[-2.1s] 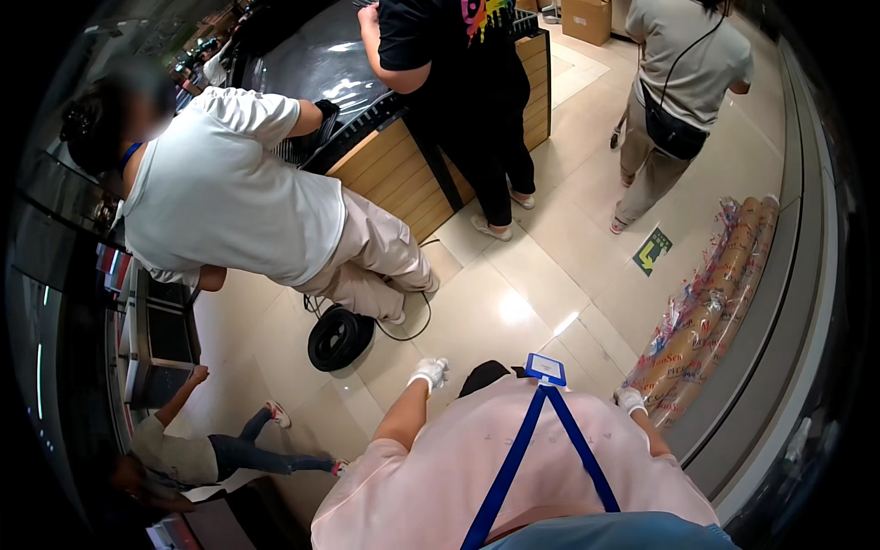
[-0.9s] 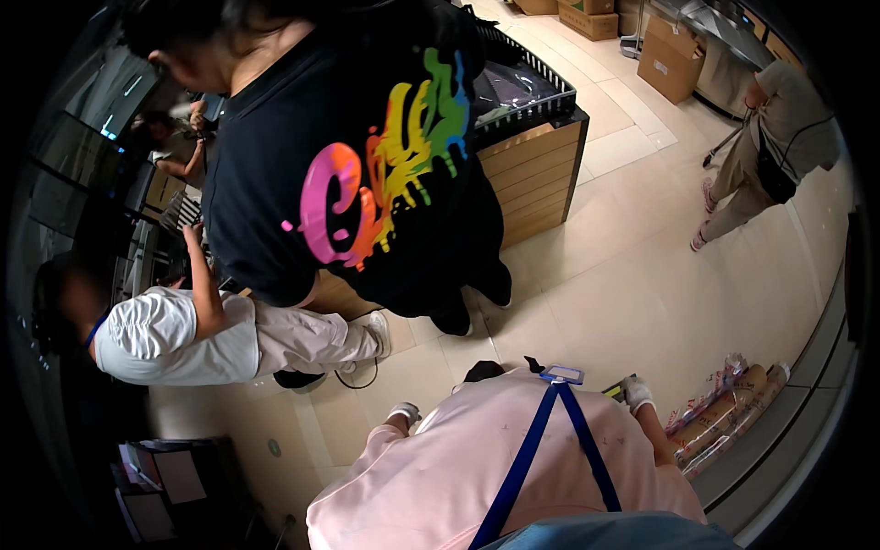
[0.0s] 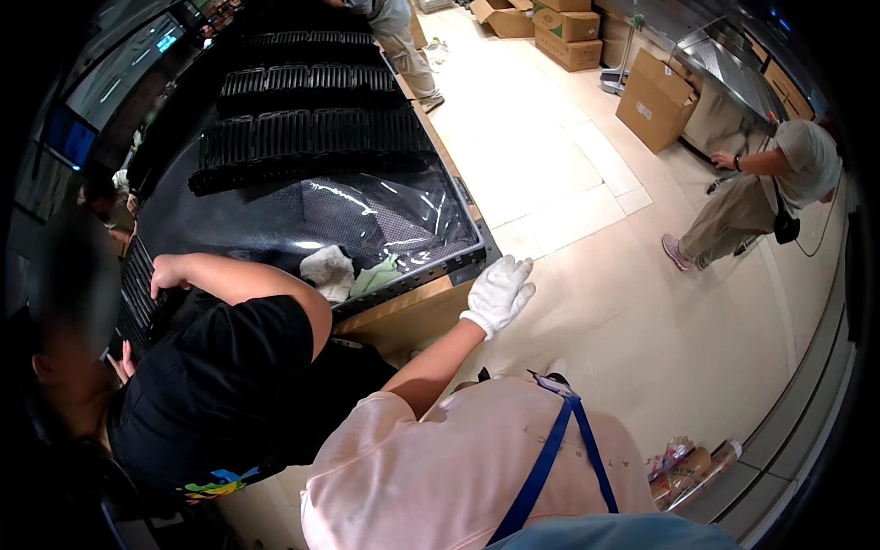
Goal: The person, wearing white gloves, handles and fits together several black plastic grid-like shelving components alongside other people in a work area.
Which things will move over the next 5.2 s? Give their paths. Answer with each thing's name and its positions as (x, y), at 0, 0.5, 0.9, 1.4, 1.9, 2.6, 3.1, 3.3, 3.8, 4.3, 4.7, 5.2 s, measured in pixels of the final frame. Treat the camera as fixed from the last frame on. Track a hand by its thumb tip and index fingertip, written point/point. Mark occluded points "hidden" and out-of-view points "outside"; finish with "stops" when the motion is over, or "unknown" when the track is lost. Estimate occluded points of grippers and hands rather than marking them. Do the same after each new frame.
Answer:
left hand: (529, 289)/(528, 265) (476, 262)/(456, 229) (490, 350)/(470, 341) (480, 540)/(489, 540) (393, 544)/(409, 545) (291, 504)/(299, 506) (246, 426)/(248, 416) (222, 383)/(211, 366) (234, 370)/(220, 346) (237, 369)/(223, 346) (241, 372)/(226, 347) (208, 358)/(190, 344)
right hand: (593, 427)/(592, 438) (643, 278)/(645, 283) (572, 239)/(576, 243) (476, 381)/(481, 370) (425, 428)/(431, 421) (330, 452)/(338, 447) (244, 414)/(250, 402) (226, 381)/(221, 366) (236, 356)/(225, 338) (232, 356)/(222, 340) (196, 344)/(202, 329) (202, 330)/(206, 319)

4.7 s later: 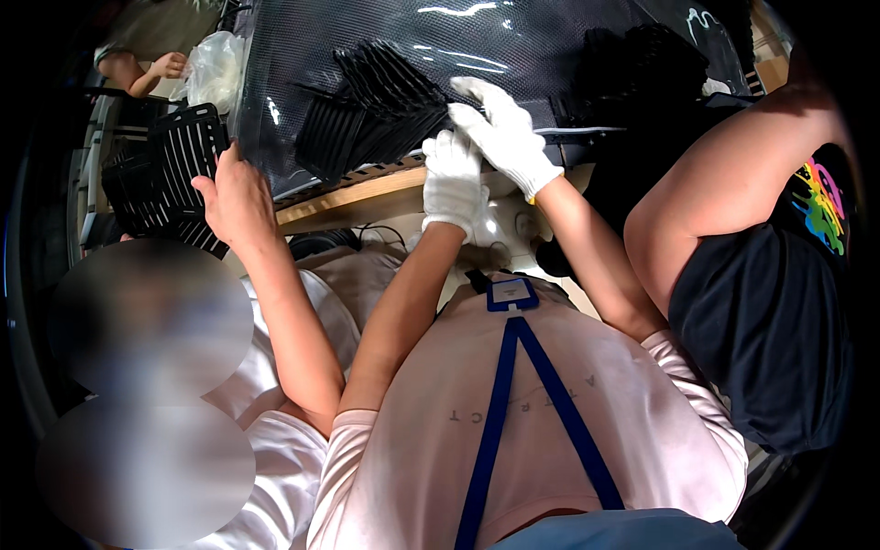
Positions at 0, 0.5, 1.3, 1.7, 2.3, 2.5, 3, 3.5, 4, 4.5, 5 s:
black slotted plastic divider: (399, 82) (406, 82) (490, 182) (479, 175) (467, 169) (452, 176) (454, 176) (421, 200) (439, 205) (437, 200) (424, 191)
black slotted plastic divider: hidden hidden hidden hidden hidden hidden hidden (657, 61) (657, 61) (657, 61) (637, 66)
left hand: (486, 187)/(466, 135) (455, 148)/(420, 110) (390, 177)/(433, 149) (434, 201)/(432, 174) (434, 210)/(446, 198) (433, 206)/(441, 193) (428, 201)/(439, 188) (398, 216)/(399, 196) (409, 213)/(417, 195) (232, 169)/(237, 151) (391, 209)/(398, 195)
right hand: (457, 110)/(461, 83) (458, 85)/(460, 68) (555, 155)/(552, 136) (535, 175)/(531, 163) (522, 187)/(522, 171) (512, 189)/(510, 178) (504, 187)/(501, 173) (520, 173)/(510, 159) (610, 26)/(619, 11) (569, 81)/(596, 65) (531, 60)/(555, 45)

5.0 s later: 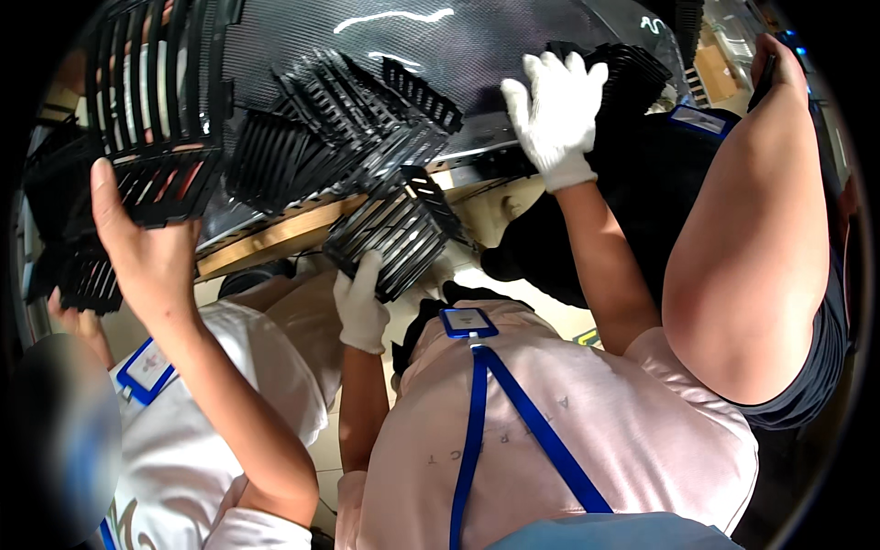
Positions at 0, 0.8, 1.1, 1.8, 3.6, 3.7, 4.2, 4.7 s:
black slotted plastic divider: (395, 231) (361, 234) (367, 246) (342, 236) (331, 231) (326, 242) (351, 236) (353, 256)
black slotted plastic divider: (602, 82) (483, 137) (482, 168) (475, 180) (477, 260) (473, 264) (495, 246) (477, 238)
left hand: (355, 254)/(360, 235) (337, 260)/(338, 235) (334, 265)/(343, 236) (304, 263)/(316, 240) (306, 266)/(309, 229) (303, 274)/(307, 235) (304, 287)/(295, 264) (320, 289)/(305, 266)
right hand: (509, 78)/(532, 62) (543, 128)/(541, 112) (536, 156)/(525, 147) (524, 176)/(513, 182) (543, 298)/(568, 289) (541, 301)/(566, 291) (538, 279)/(565, 267) (524, 259)/(546, 258)

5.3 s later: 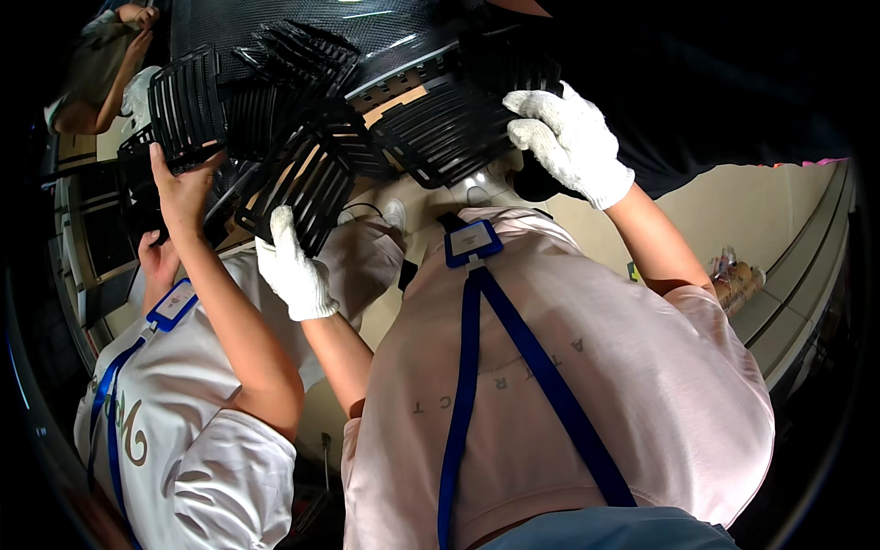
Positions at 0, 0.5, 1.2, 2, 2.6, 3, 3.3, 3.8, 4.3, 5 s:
black slotted plastic divider: (308, 176) (318, 164) (329, 195) (354, 211) (299, 212) (326, 190) (307, 189) (343, 176) (323, 173) (295, 201)
black slotted plastic divider: (447, 128) (464, 130) (408, 128) (404, 75) (323, 68) (334, 64) (376, 68) (344, 63) (331, 44) (305, 38)
left hand: (280, 210)/(274, 196) (284, 204)/(279, 188) (329, 236)/(324, 193) (383, 207)/(408, 208) (294, 194)/(283, 183) (303, 195)/(303, 178) (456, 156)/(462, 157) (435, 86)/(416, 72) (294, 182)/(287, 158) (414, 103)/(395, 108)
right hand: (509, 136)/(513, 100) (517, 112)/(511, 83) (463, 108)/(486, 102) (502, 34)/(480, 3) (443, 63)/(430, 35) (448, 54)/(437, 17) (428, 26)/outside (413, 19)/(431, 11) outside outside

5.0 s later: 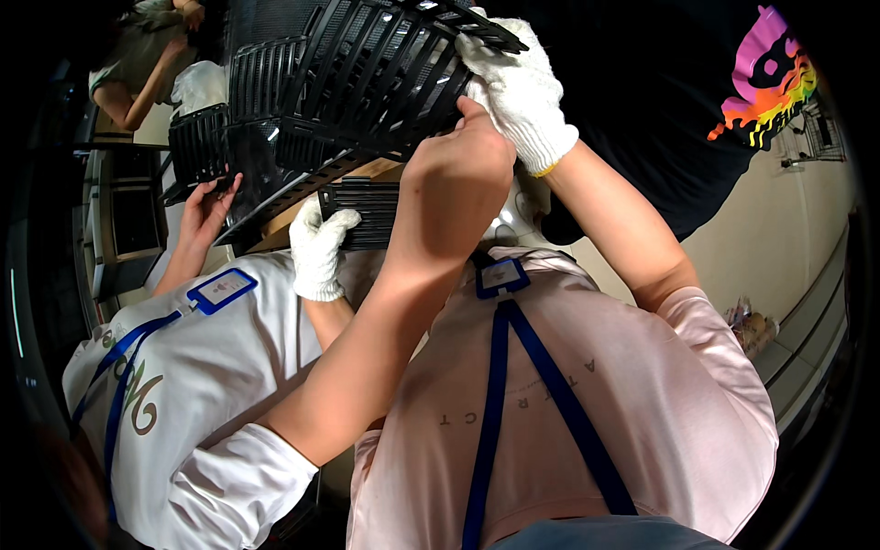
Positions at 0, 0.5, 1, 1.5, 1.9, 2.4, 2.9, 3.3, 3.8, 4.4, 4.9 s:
black slotted plastic divider: (364, 213) (412, 277) (466, 226) (473, 180) (465, 133) (457, 204) (459, 209) (459, 222) (460, 254) (499, 252) (507, 256)
black slotted plastic divider: (389, 71) (390, 82) (409, 89) (307, 71) (275, 88) (343, 106) (331, 122) (350, 147) (398, 145) (437, 143) (439, 146)
left hand: (477, 144)/(461, 146) (270, 129)/(277, 108) (317, 124)/(325, 105) (357, 87)/(359, 79) (326, 91)/(353, 83) (327, 162)/(380, 135) (362, 194)/(362, 178) (373, 201)/(381, 170) (391, 188)/(407, 184) (427, 202)/(437, 188) (423, 196)/(442, 184)
right hand: (460, 42)/(462, 35) (482, 64)/(480, 42) (495, 88)/(491, 69) (499, 231)/(508, 133) (500, 193)/(551, 100) (517, 201)/(490, 118) (529, 219)/(497, 120) (526, 226)/(494, 147) (497, 193)/(469, 186) (554, 219)/(520, 165) (565, 247)/(538, 169)

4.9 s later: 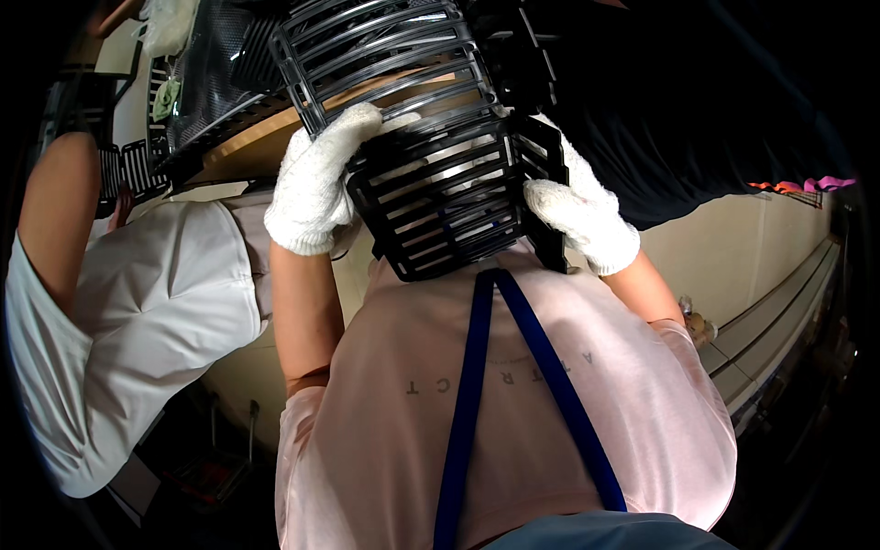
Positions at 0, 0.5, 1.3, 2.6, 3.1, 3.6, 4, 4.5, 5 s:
black slotted plastic divider: (451, 195) (437, 195) (449, 202) (459, 208) (447, 204) (462, 204) (410, 121) (419, 103) (413, 110)
black slotted plastic divider: (392, 58) (375, 61) (393, 65) (403, 78) (393, 64) (424, 70) (325, 43) (307, 33) (310, 35)
left hand: (362, 113)/(388, 104) (341, 128)/(368, 122) (377, 137)/(396, 126) (382, 126)/(393, 126) (223, 110)/(248, 89) (178, 67)/(190, 66) (289, 83)/(318, 80) (313, 77)/(323, 61) (324, 83)/(334, 71)
right hand: (523, 194)/(504, 104) (516, 199)/(494, 111) (503, 109)/(490, 49) (542, 112)/(516, 91) (527, 100)/(501, 60) (543, 109)/(511, 88) (491, 122)/(453, 94) (475, 76)/(468, 74) (463, 112)/(458, 92)

